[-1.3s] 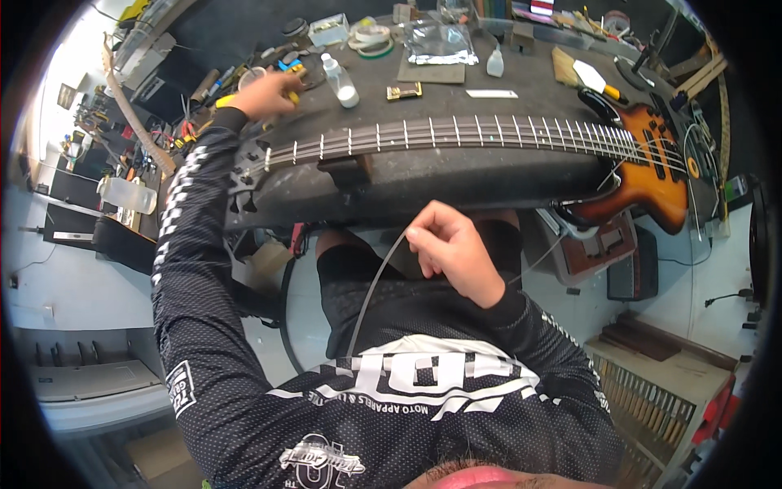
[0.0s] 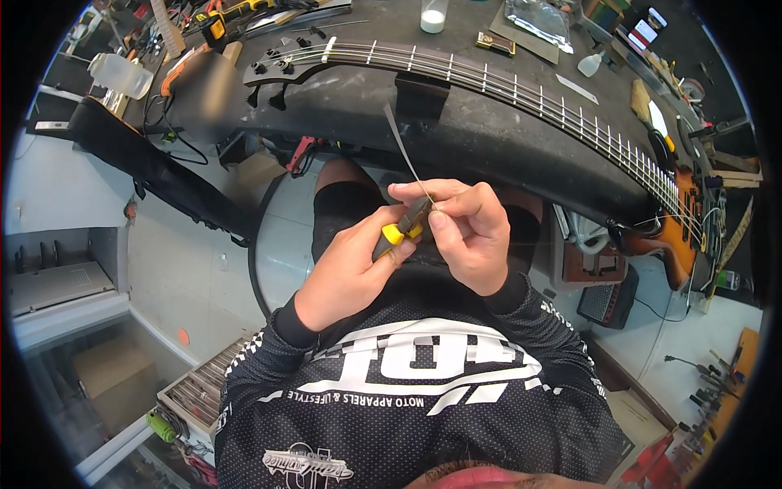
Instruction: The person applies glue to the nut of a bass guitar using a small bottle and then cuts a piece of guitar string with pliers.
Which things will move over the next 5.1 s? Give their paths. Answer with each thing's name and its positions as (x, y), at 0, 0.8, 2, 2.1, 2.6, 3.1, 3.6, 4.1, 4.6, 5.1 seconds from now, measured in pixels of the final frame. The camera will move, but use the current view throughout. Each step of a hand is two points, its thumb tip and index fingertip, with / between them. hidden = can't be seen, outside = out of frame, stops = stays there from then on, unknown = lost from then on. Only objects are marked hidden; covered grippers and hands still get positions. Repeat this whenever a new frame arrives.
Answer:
yellow-handled cutting pliers: (401, 231) (396, 248) (394, 255) (395, 253) (384, 254) (327, 232) (356, 240) (358, 239) (356, 225) (197, 123)
long bass guitar string: (429, 202) (429, 237) (451, 252) (452, 254) (456, 251) (524, 255) (514, 260) (507, 256) (511, 256) (525, 258)
short piece of guitar string: hidden hidden hidden hidden (399, 167) (369, 230) (370, 215) (371, 217) (375, 221) (210, 79)
left hand: (411, 245)/(411, 220) (394, 254)/(404, 220) (422, 266)/(421, 244) (418, 265)/(418, 240) (410, 269)/(419, 252) (363, 231)/(363, 211) (379, 235)/(377, 219) (377, 235)/(378, 221) (377, 230)/(380, 216) (230, 95)/(233, 80)
right hand: (432, 210)/(441, 211) (425, 247)/(437, 246) (423, 249)/(435, 252) (425, 250)/(435, 252) (427, 240)/(441, 245) (420, 269)/(433, 270) (409, 272)/(423, 273) (408, 273)/(422, 274) (408, 258)/(421, 262) (414, 243)/(422, 248)

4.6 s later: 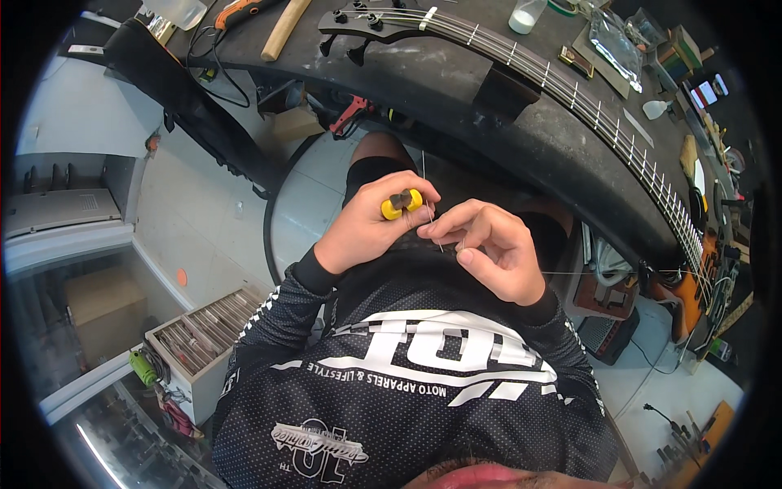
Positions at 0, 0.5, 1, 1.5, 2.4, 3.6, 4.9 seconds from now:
yellow-handled cutting pliers: (402, 203) (264, 50) outside outside hidden (433, 6) (433, 6)
long bass guitar string: (560, 273) (569, 277) (562, 286) (558, 286) (557, 286) (566, 271) (462, 35)
short piece of guitar string: (429, 204) (295, 10) outside hidden hidden hidden hidden
left hand: (429, 213)/(434, 200) (315, 33)/(322, 18) outside outside unknown
right hand: (461, 251)/(471, 257) (468, 237)/(474, 243) (467, 241)/(472, 243) (476, 246)/(480, 246) (485, 248)/(488, 246) (465, 214)/(473, 209) (416, 3)/outside

